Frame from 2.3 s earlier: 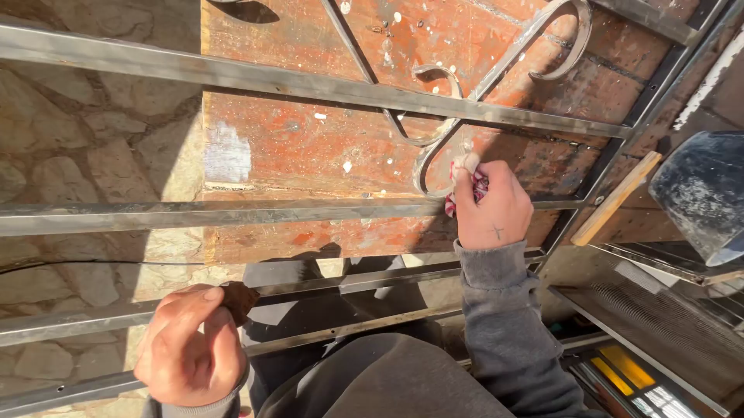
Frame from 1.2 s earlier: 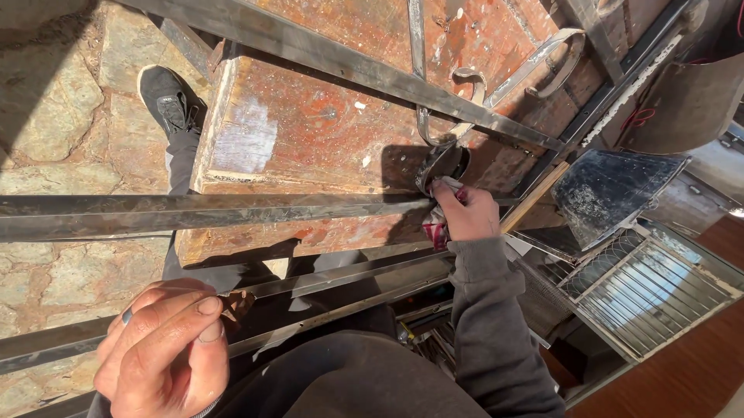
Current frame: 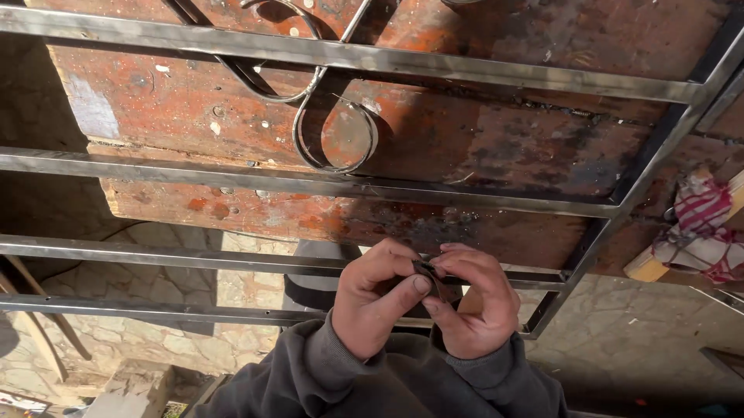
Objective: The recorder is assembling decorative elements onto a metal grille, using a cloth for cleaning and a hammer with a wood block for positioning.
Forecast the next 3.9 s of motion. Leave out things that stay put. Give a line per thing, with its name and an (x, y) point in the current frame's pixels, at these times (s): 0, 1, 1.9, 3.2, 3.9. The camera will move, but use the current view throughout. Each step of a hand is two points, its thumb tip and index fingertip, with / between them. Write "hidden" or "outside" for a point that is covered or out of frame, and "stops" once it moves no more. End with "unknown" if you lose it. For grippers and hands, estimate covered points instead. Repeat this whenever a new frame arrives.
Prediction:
small dark piece of sandpaper: (428, 276) (515, 274) hidden hidden hidden
left hand: (423, 285)/(428, 280) (526, 283)/(526, 242) (447, 122)/(471, 112) (441, 124)/(455, 117) (433, 92)/(446, 79)
right hand: (429, 298)/(449, 263) (514, 286)/(518, 276) (566, 158)/(579, 137) (557, 156)/(568, 137) (554, 154)/(564, 135)

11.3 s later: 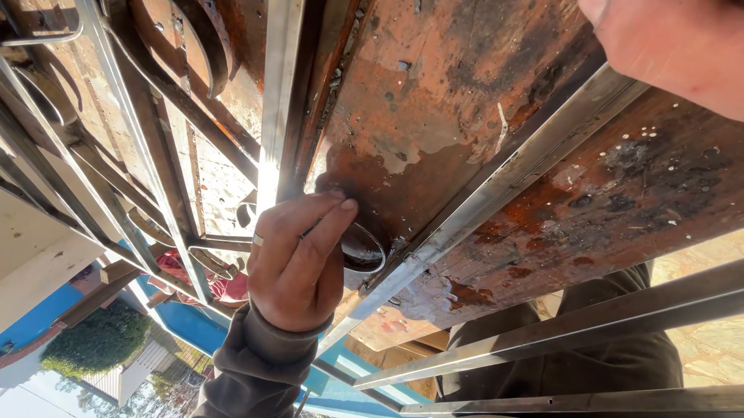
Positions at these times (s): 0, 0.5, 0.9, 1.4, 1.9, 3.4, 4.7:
small dark piece of sandpaper: hidden hidden hidden (307, 226) (313, 213) (312, 224) (286, 204)
left hand: (328, 234)/(355, 211) (346, 249)/(364, 240) (308, 249)/(324, 238) (309, 258)/(319, 241) (320, 243)/(330, 234) (327, 258)/(337, 253) (322, 246)/(328, 240)

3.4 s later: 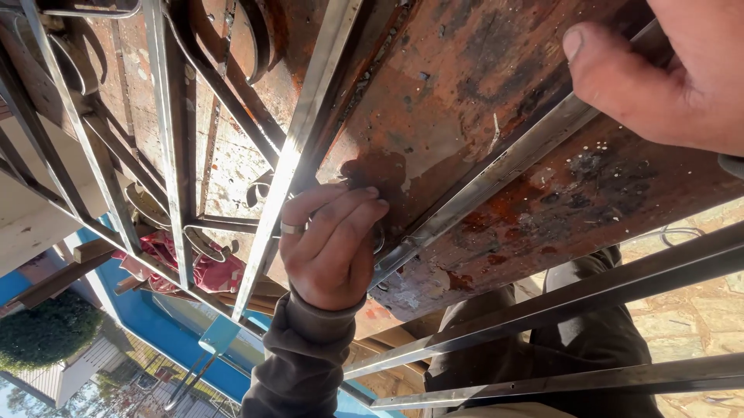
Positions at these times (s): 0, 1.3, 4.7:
small dark piece of sandpaper: (353, 174) (330, 155) hidden
right hand: (581, 56)/(571, 11) (591, 45)/(588, 8) unknown

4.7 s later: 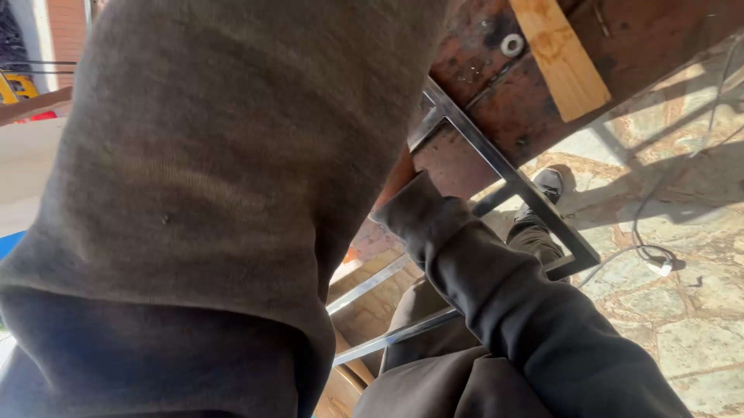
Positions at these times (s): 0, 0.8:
right hand: (341, 142)/(343, 123) (244, 227)/(240, 218)

